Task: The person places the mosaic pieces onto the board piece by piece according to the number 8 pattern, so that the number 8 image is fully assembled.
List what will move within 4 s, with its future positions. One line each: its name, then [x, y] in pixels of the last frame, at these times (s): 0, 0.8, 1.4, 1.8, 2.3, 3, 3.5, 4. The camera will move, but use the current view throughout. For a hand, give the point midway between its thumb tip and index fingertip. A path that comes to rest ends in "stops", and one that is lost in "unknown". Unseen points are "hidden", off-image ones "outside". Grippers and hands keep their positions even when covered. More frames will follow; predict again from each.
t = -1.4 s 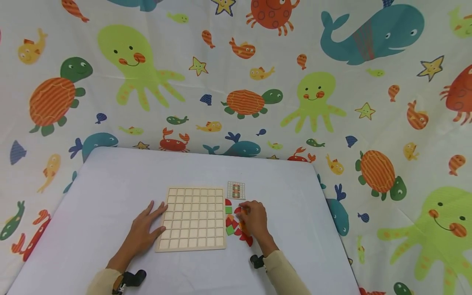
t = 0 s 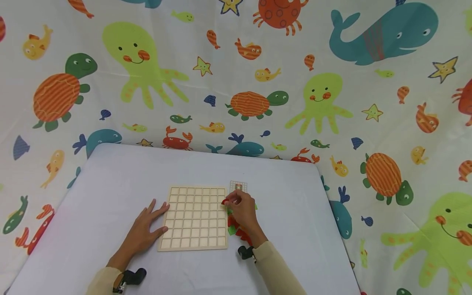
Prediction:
red quarter-circle tile: [225, 202] [191, 199] stops
orange square tile: [245, 214] [245, 214] [245, 214] [245, 214] [244, 214] [243, 214] [239, 209] [217, 200]
right hand: [221, 202] [187, 198] [185, 198] [201, 197] [233, 201] [239, 214] [235, 208] [214, 199]

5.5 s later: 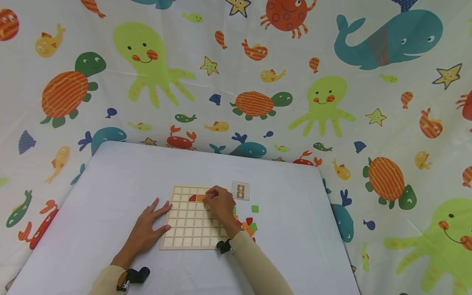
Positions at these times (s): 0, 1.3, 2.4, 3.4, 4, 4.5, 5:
red quarter-circle tile: hidden [232, 200] [206, 199] stops
green square tile: [232, 210] [232, 210] [232, 210] [232, 210] [230, 210] [210, 205] [190, 207]
right hand: [200, 197] [229, 201] [202, 200] [228, 208] [227, 210] [208, 205] [187, 206]

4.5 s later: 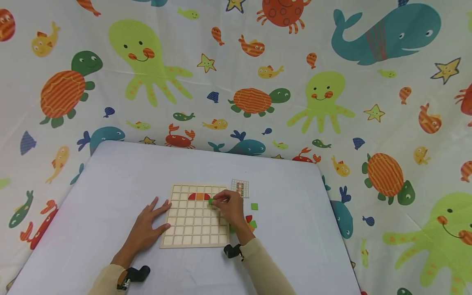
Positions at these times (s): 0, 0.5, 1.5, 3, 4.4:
green square tile: [211, 202] [191, 204] stops
green square tile: [254, 206] [254, 206] [254, 206] [238, 204] [207, 203]
right hand: [209, 201] [188, 203] [212, 199] [235, 203] [204, 203]

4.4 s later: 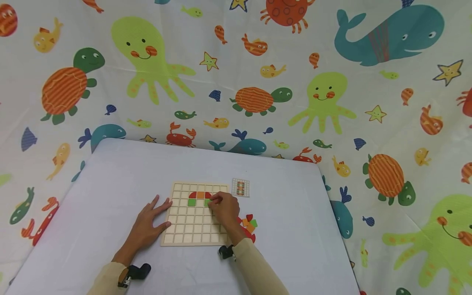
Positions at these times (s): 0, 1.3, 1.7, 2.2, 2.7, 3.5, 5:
red quarter-circle tile: hidden [232, 220] [232, 218] [211, 210] [193, 210] stops
right hand: [205, 202] [227, 218] [226, 217] [205, 208] [187, 207] [186, 208] [228, 216]

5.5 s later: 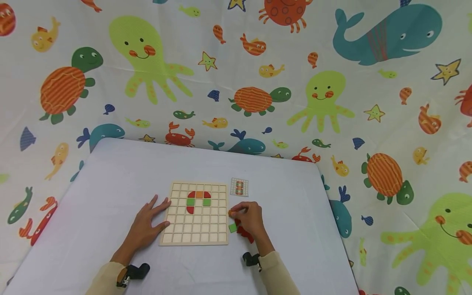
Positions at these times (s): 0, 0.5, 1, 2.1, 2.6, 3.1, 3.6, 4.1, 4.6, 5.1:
orange square tile: [232, 214] [219, 208] [200, 208] stops
red quarter-circle tile: [246, 217] [246, 217] [246, 217] [246, 217] [246, 217] [245, 217] [242, 213] [214, 210] [207, 210] [206, 210]
right hand: [227, 213] [213, 207] [195, 206] [206, 205] [235, 209] [240, 216] [236, 212] [211, 206] [204, 206] [203, 207]

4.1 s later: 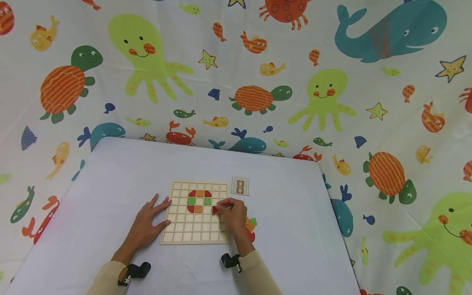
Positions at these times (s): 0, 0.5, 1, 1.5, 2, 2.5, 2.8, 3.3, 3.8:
red quarter-circle tile: [238, 220] [238, 220] [238, 220] [238, 220] [238, 220] [240, 218] [239, 218] [219, 215] [197, 217]
right hand: [212, 206] [205, 205] [204, 206] [222, 205] [231, 218] [234, 220] [234, 218] [215, 213] [194, 215]

